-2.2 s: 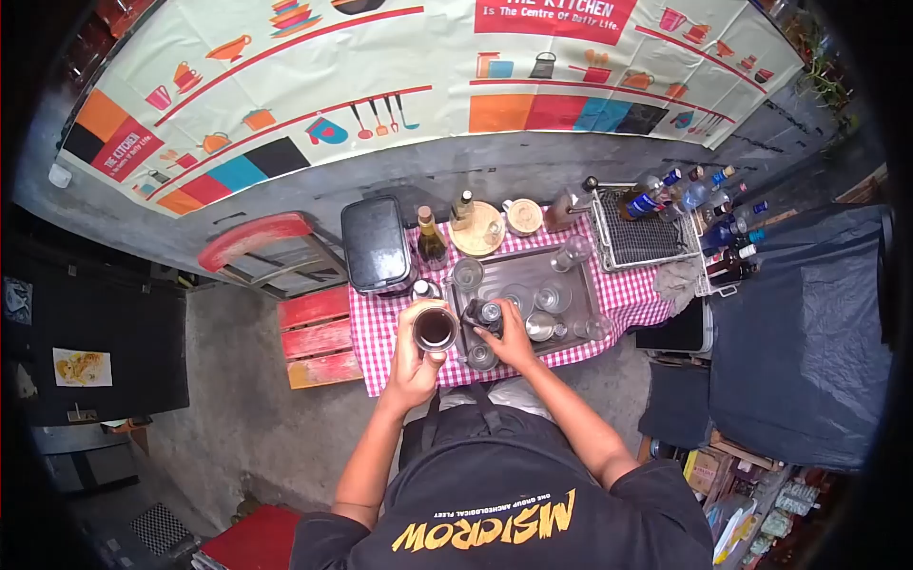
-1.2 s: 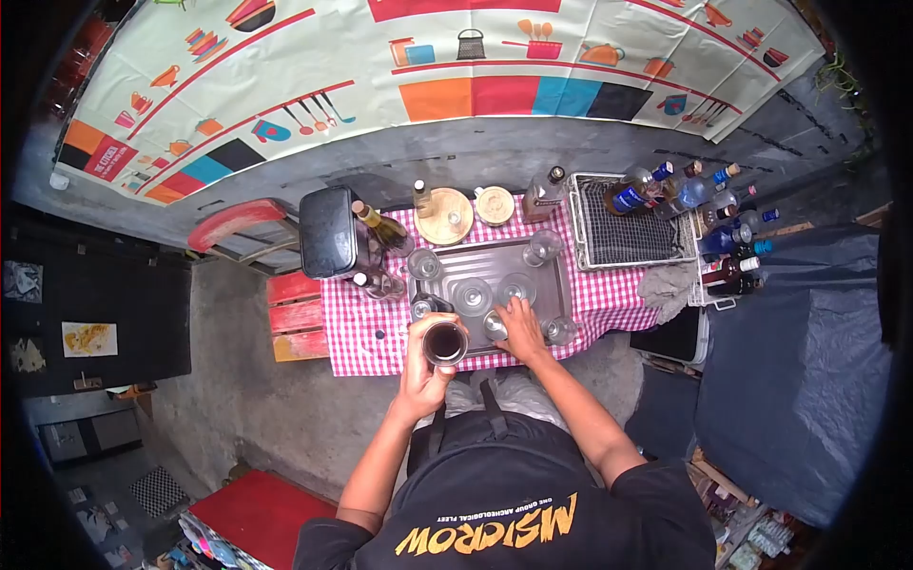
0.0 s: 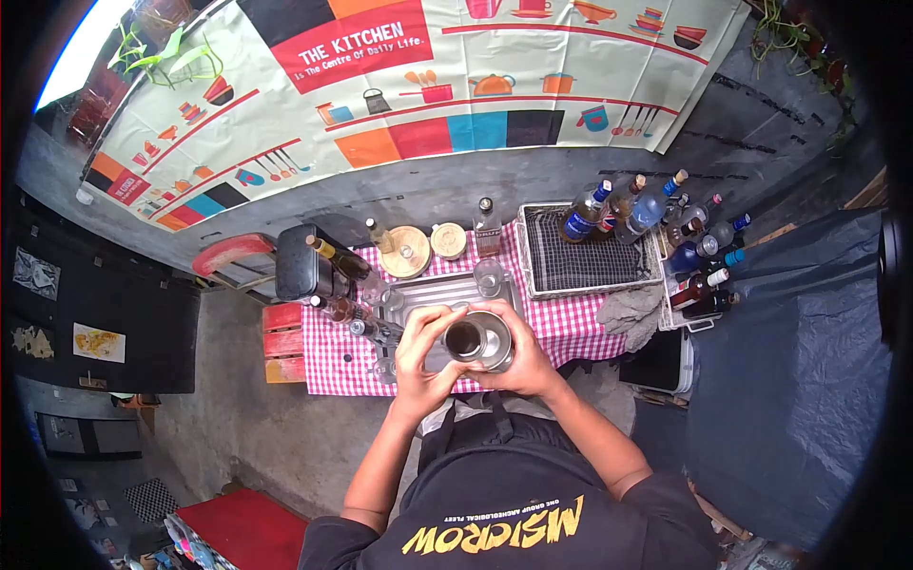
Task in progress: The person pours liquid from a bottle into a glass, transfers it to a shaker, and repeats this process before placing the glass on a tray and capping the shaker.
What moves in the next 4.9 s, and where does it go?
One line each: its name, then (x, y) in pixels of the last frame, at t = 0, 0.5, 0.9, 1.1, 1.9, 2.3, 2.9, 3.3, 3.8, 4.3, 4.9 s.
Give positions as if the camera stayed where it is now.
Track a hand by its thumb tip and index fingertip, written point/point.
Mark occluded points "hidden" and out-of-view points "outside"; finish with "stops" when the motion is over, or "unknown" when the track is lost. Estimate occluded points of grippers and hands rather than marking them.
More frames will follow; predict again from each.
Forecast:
small clear glass: (461, 339) (479, 340) (482, 341) (484, 341) (495, 341) (498, 343) (500, 344) (502, 346) (503, 349) (503, 355) (501, 359)
steel shaker cup: (486, 341) (522, 352) (534, 355) (544, 357) (566, 364) (574, 367) (573, 370) (579, 379) (587, 390) (588, 406) (586, 417)
left hand: (487, 365)/(459, 311) (488, 359)/(476, 319) (496, 363)/(483, 320) (496, 362)/(486, 320) (505, 366)/(498, 321) (506, 365)/(501, 322) (509, 367)/(503, 324) (511, 371)/(506, 324) (513, 373)/(509, 328) (511, 377)/(510, 333) (508, 379)/(509, 335)
right hand: (467, 378)/(474, 310) (473, 380)/(483, 313) (478, 381)/(488, 314) (481, 381)/(491, 316) (488, 383)/(496, 314) (490, 383)/(499, 312) (492, 385)/(500, 317) (493, 387)/(501, 319) (495, 390)/(504, 321) (496, 393)/(503, 324) (494, 398)/(501, 326)

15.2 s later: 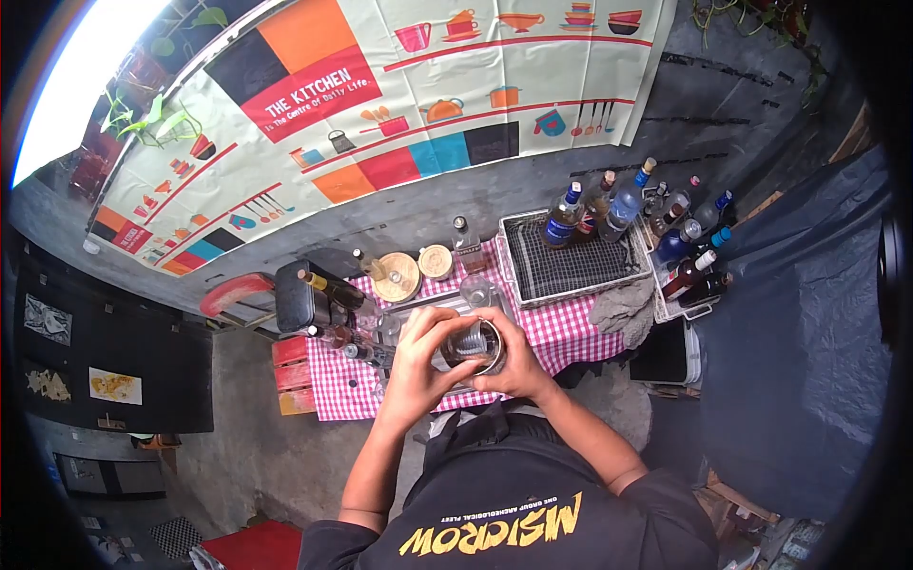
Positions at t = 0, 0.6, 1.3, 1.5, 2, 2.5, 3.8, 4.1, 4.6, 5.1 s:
small clear glass: (468, 343) (470, 346) (469, 349) (469, 350) (442, 351) (399, 356) (401, 431) (440, 463) (478, 488) (449, 479)
steel shaker cup: (484, 346) (485, 348) (486, 351) (484, 352) (461, 355) (424, 363) (418, 437) (454, 466) (486, 486) (458, 480)
right hand: (465, 383)/(470, 317) (465, 384)/(470, 319) (467, 387)/(471, 322) (466, 387)/(473, 322) (443, 385)/(451, 325) (403, 389)/(419, 332) (385, 445)/(427, 408) (418, 474)/(467, 437) (450, 494)/(500, 462) (419, 481)/(479, 452)

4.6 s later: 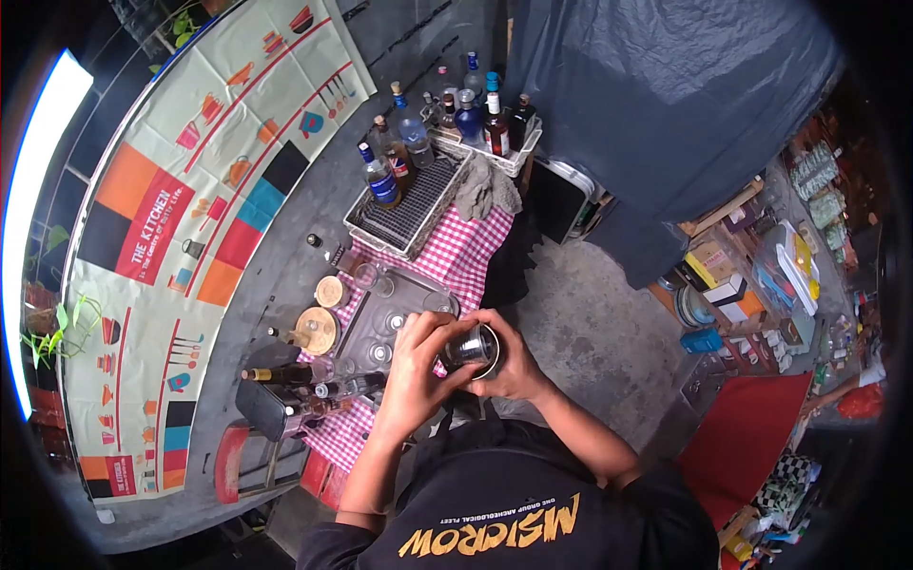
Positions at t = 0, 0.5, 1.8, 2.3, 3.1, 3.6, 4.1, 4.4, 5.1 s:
small clear glass: (464, 348) (441, 368) (364, 402) (359, 403) (360, 400) (362, 395) (359, 392) (348, 391) (326, 389)
steel shaker cup: (478, 351) (452, 374) (367, 410) (364, 410) (369, 406) (370, 401) (369, 398) (368, 397) (385, 373)
left hand: (473, 372)/(470, 323) (444, 391)/(446, 347) (372, 423)/(364, 385) (367, 423)/(360, 384) (368, 418)/(365, 380) (368, 415)/(368, 377) (362, 410)/(366, 373) (354, 404)/(358, 366) (336, 404)/(319, 375)
right hand: (463, 386)/(465, 323) (433, 402)/(446, 336) (367, 430)/(375, 373) (366, 428)/(371, 373) (368, 425)/(374, 369) (369, 421)/(376, 366) (366, 419)/(376, 362) (367, 417)/(379, 361) (386, 391)/(398, 351)

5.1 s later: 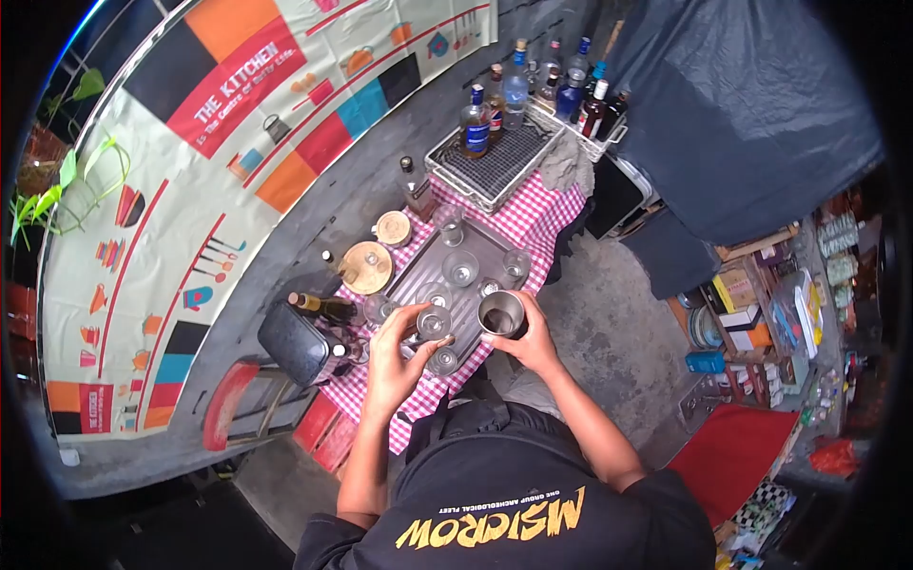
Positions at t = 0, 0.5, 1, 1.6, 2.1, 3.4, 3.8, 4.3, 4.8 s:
small clear glass: (432, 323) (388, 348) (367, 359) (363, 355) (368, 319) (505, 306) (507, 298) (515, 292) (518, 289)
steel shaker cup: (501, 315) (470, 322) (460, 324) (468, 321) stops
dark liquor bottle with black neck label: (402, 329) (402, 329) (402, 329) (398, 327) (426, 297) (627, 304) (632, 295) (635, 297) (645, 291)
left hand: (439, 343)/(428, 306) (405, 360)/(381, 335) (383, 370)/(359, 347) (377, 369)/(354, 345) (381, 334)/(361, 309) (510, 329)/(506, 286) (513, 322)/(508, 272) (518, 318)/(515, 263) (521, 315)/(519, 264)
right hand: (484, 338)/(503, 296) (465, 339)/(475, 306) (455, 343)/(458, 303) (413, 348)/(411, 319) (431, 323)/(439, 290) (590, 336)/(622, 309) (608, 329)/(651, 291) (617, 331)/(660, 284) (623, 326)/(668, 277)

